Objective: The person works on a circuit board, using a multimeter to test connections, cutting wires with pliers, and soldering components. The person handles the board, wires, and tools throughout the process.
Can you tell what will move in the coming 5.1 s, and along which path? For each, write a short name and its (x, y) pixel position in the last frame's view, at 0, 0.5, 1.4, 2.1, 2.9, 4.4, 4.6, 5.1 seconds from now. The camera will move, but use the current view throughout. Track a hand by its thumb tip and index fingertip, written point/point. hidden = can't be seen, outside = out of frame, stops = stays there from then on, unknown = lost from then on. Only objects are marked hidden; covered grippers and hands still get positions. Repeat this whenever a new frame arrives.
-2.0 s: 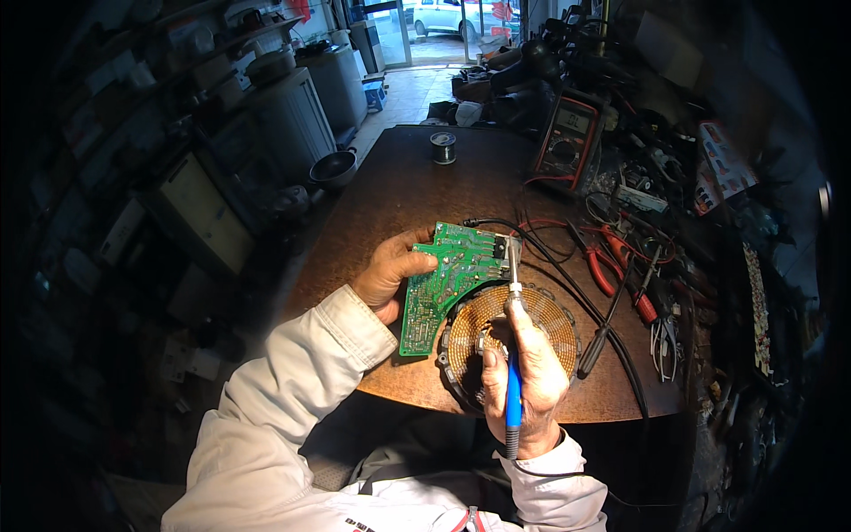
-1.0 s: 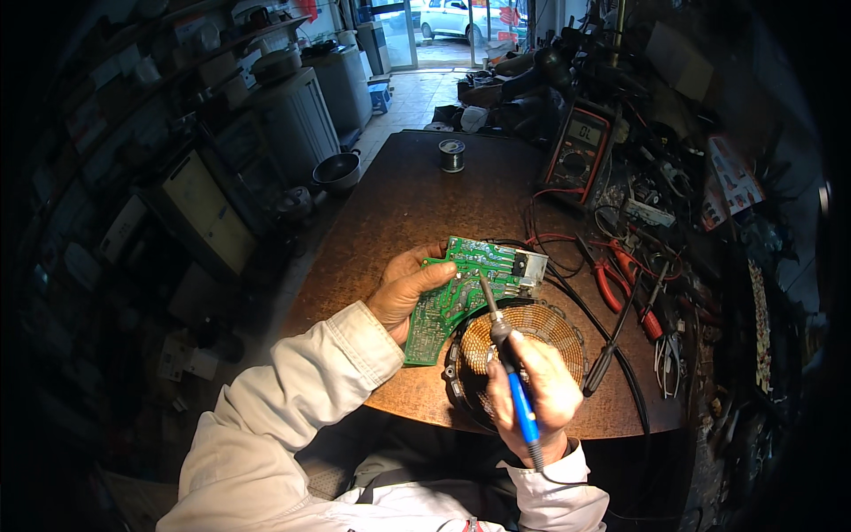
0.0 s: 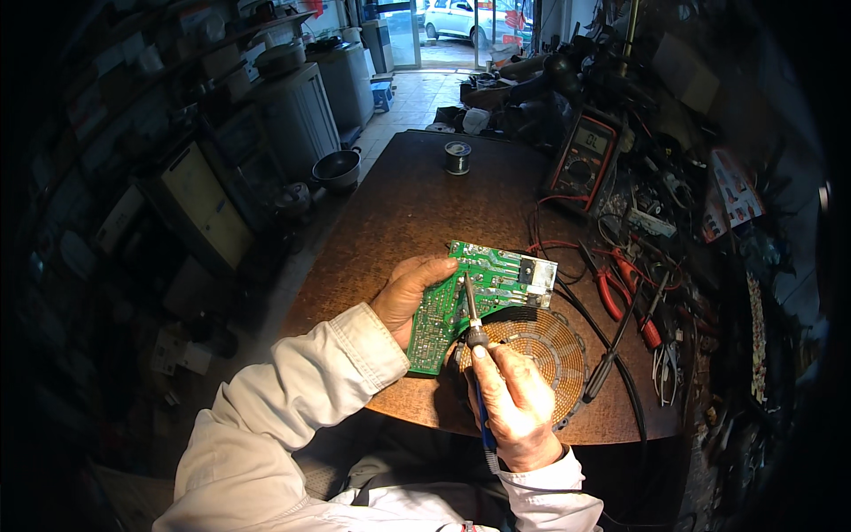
blue-handled soldering iron: (480, 366) (479, 366) (525, 362) (542, 344) stops
left hand: (450, 259)/(476, 265) (450, 260)/(480, 267) (455, 262)/(490, 267) stops
right hand: (478, 371)/(480, 347) (479, 378)/(476, 348) (509, 372)/(521, 339) (552, 344)/(538, 326) (552, 344)/(539, 328) (539, 349)/(539, 327) (533, 354)/(538, 329) (530, 357)/(538, 330)

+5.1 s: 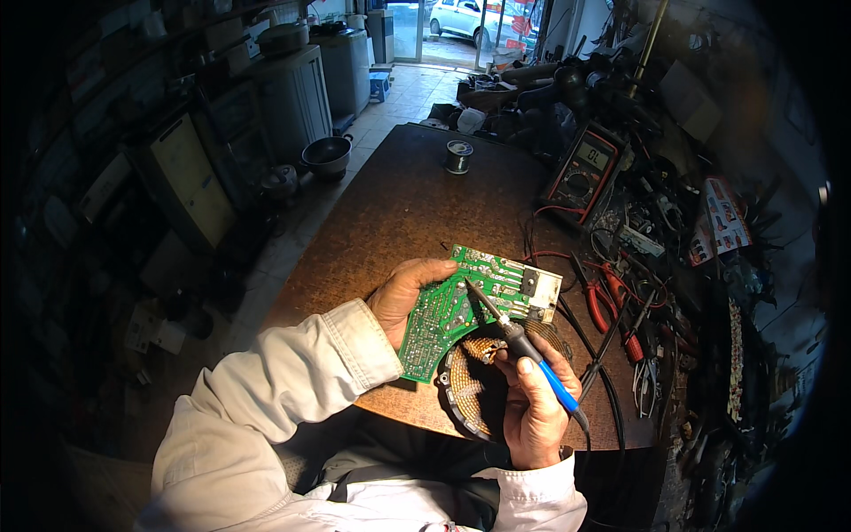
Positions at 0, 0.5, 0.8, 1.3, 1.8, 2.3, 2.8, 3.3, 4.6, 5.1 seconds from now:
green circuit board: (464, 298) (465, 298) (467, 298) (467, 298) (467, 299) (468, 300) (470, 300) (467, 296) (492, 422) (493, 423)
blue-handled soldering iron: (531, 355) (531, 357) (532, 357) (532, 357) (532, 358) (533, 358) (532, 358) (547, 359) (575, 427) (572, 426)
left hand: (456, 262)/(490, 269) (459, 264)/(488, 270) (457, 264)/(481, 268) (458, 268)/(482, 269) (458, 265)/(484, 269) (458, 269)/(482, 269) (457, 269)/(481, 268) (461, 265)/(483, 263) (460, 469)/(471, 428) (456, 461)/(472, 429)
right hand: (522, 362)/(530, 336) (525, 364)/(533, 337) (526, 364)/(533, 336) (526, 365)/(533, 337) (527, 365)/(534, 337) (531, 362)/(534, 340) (530, 364)/(534, 341) (552, 367)/(549, 342) (535, 426)/(578, 399) (531, 428)/(572, 404)

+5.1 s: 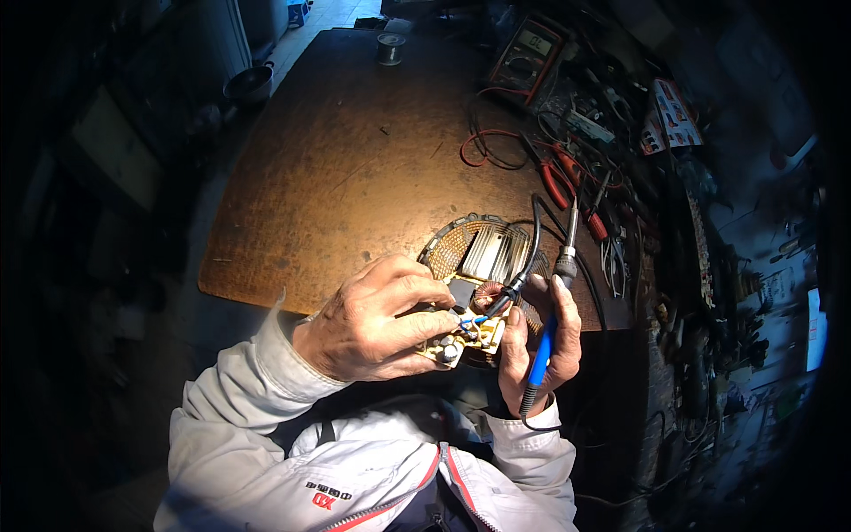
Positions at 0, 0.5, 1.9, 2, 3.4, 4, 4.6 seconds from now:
green circuit board: (472, 311) (471, 310) (405, 198) stops
blue-handled soldering iron: (555, 306) (554, 305) (569, 252) (577, 241) (501, 247) (514, 225) (515, 233)
left hand: (442, 361)/(452, 319) (435, 358)/(467, 314) (381, 168)/(416, 176) (379, 168)/(414, 175) (378, 178)/(407, 180) (377, 177)/(413, 181) (385, 177)/(418, 181)
right hand: (512, 313)/(550, 281) (512, 310)/(549, 279) (567, 271)/(555, 231) (571, 248)/(557, 214) (487, 251)/(487, 218) (508, 217)/(498, 206) (499, 233)/(501, 215)

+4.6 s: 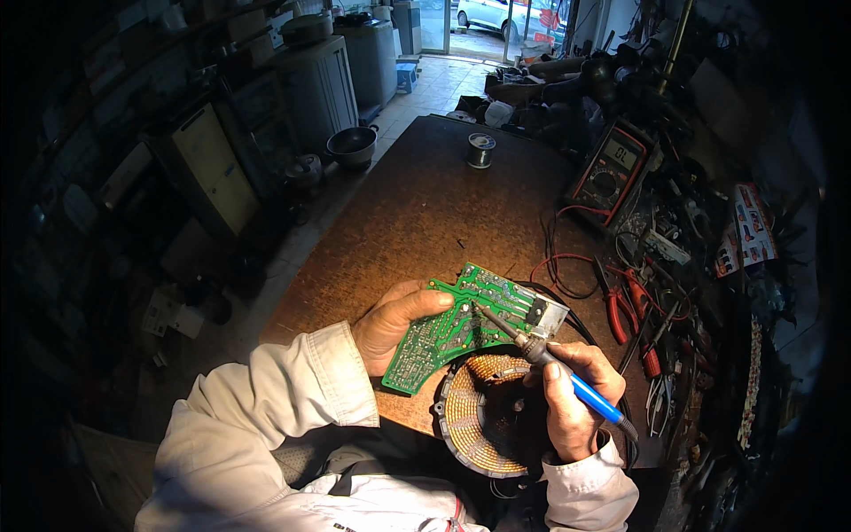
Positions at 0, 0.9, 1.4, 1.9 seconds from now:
green circuit board: (463, 321) (485, 331) stops
blue-handled soldering iron: (557, 370) (540, 428) (532, 439) (528, 440)
left hand: (444, 298)/(478, 303) (472, 338)/(482, 316) (477, 346)/(483, 318) (481, 344)/(483, 319)
right hand: (541, 369)/(549, 350) (524, 421)/(541, 401) (512, 430)/(536, 412) (512, 432)/(537, 413)

